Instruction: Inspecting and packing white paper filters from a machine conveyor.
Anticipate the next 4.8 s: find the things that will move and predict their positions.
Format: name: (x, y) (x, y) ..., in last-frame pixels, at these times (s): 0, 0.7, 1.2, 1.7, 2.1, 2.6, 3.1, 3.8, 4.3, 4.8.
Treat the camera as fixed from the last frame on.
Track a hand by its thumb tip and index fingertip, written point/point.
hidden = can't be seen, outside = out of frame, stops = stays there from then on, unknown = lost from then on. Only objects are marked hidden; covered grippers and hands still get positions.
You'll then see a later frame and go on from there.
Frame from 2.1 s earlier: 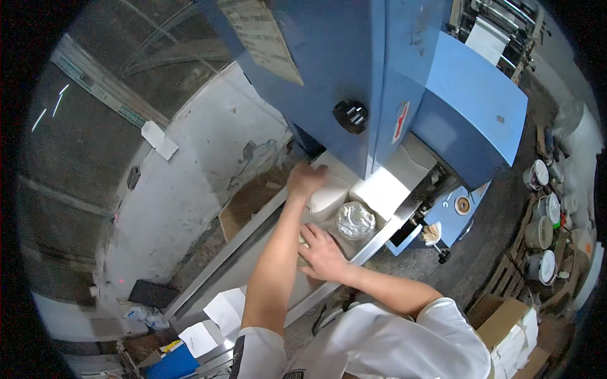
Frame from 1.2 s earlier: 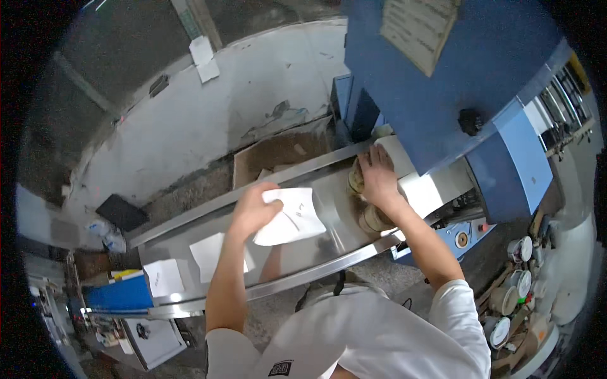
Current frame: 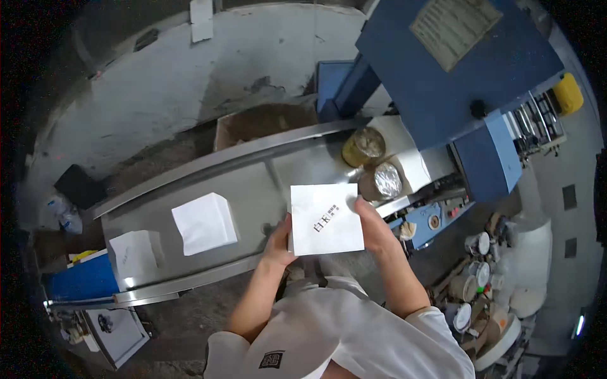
white printed paper stack: (326, 219) (358, 297) (366, 342) outside outside outside (138, 369) (82, 346) hidden hidden
left hand: (287, 214)/(307, 207) (320, 274)/(325, 261) (311, 319)/(325, 309) (260, 365)/(273, 351) outside outside/(182, 375) (152, 371)/(149, 363) (99, 351)/(100, 344) (141, 377)/(141, 372) outside
right hand: (359, 195)/(338, 193) (383, 262)/(370, 242) (372, 306)/(361, 286) (310, 345)/(299, 331) outside/(246, 367) (187, 376)/(185, 351) (143, 350)/(142, 329) (84, 326)/(83, 313) (54, 290)/(56, 284) (50, 289)/(52, 284)

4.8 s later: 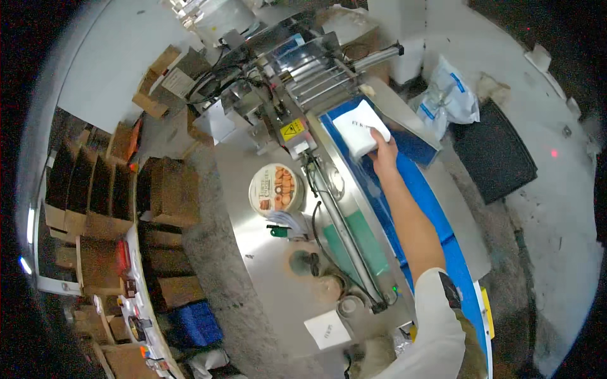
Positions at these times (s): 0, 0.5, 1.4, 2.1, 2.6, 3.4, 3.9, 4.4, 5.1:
right hand: (377, 133)/(382, 130) (386, 129)/(385, 134) outside/(428, 378) unknown

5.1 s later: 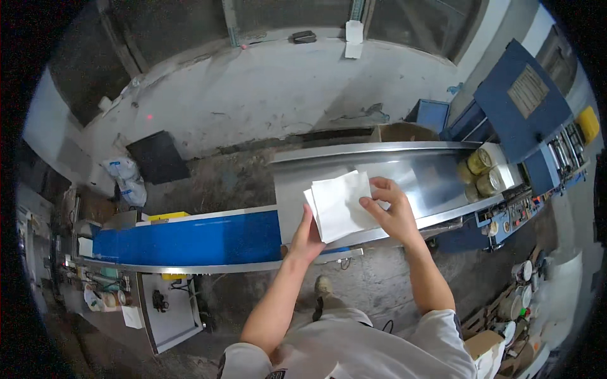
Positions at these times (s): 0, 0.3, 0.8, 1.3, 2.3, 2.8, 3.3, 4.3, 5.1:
plain white paper stack: (337, 208) (333, 209) (334, 208) (332, 211) (190, 315) (134, 307) (93, 245) stops
left hand: (306, 204)/(331, 198) (304, 205)/(327, 199) (305, 204)/(328, 200) (311, 215)/(325, 205) (187, 312)/(192, 288) (137, 314)/(134, 303) (119, 305)/(121, 306) (141, 318)/(146, 321) (176, 331)/(176, 326)
right hand: (367, 202)/(373, 200) (359, 205)/(363, 200) (357, 203)/(362, 200) (356, 203)/(360, 199) (203, 308)/(202, 267) (139, 295)/(141, 276) (98, 240)/(100, 236) (111, 232)/(113, 230) (149, 280)/(152, 279)

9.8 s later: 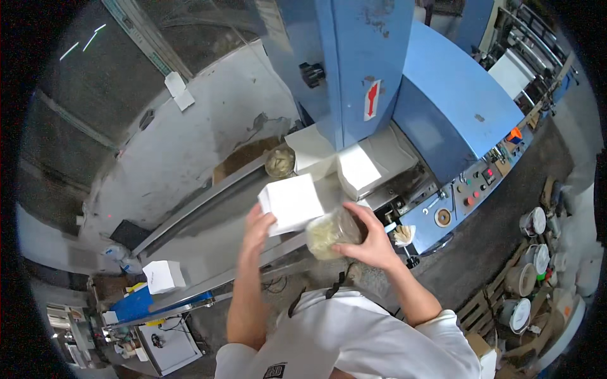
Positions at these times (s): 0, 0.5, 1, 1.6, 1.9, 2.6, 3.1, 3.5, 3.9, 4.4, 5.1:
white printed paper stack: (291, 203) (248, 229) (256, 225) (244, 219) (239, 217) (225, 216) (223, 216) (224, 215) (223, 214) (215, 216) (221, 218)
silver-topped jar weight: (333, 233) (329, 192) stops
left hand: (277, 217)/(274, 202) (252, 236)/(240, 220) (238, 224)/(250, 225) (255, 223)/(249, 213) (242, 220)/(239, 210) (214, 219)/(217, 212) (210, 218)/(213, 211) (209, 217)/(212, 210) (207, 216)/(212, 212) (202, 216)/(211, 213) (197, 217)/(211, 217)
right hand: (341, 248)/(350, 204) (325, 201)/(324, 172) (274, 206)/(279, 212) (262, 203)/(272, 207) (270, 196)/(265, 203) (277, 193)/(260, 193) (282, 192)/(259, 194) stops

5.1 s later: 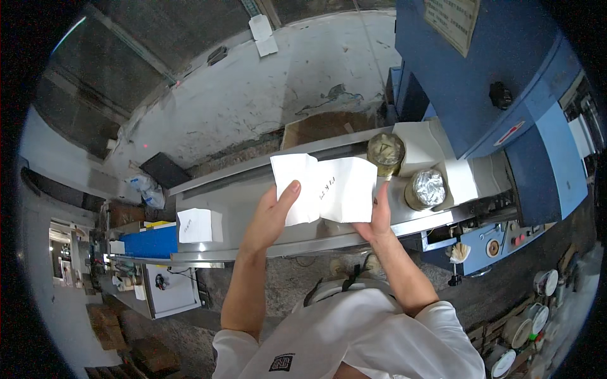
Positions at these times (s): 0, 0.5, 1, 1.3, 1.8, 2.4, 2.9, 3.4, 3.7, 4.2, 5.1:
white printed paper stack: (323, 189) (323, 190) (323, 190) (323, 190) (321, 190) (319, 191) (322, 189) (302, 203) (303, 200) (314, 197) (315, 197)
left hand: (301, 182)/(306, 184) (300, 184)/(306, 184) (300, 185)/(306, 185) (299, 184)/(303, 184) (292, 182)/(302, 186) (287, 183)/(298, 189) (288, 187)/(305, 194) (276, 194)/(296, 195) (266, 198)/(284, 200) (282, 192)/(294, 198) (281, 191)/(292, 195)

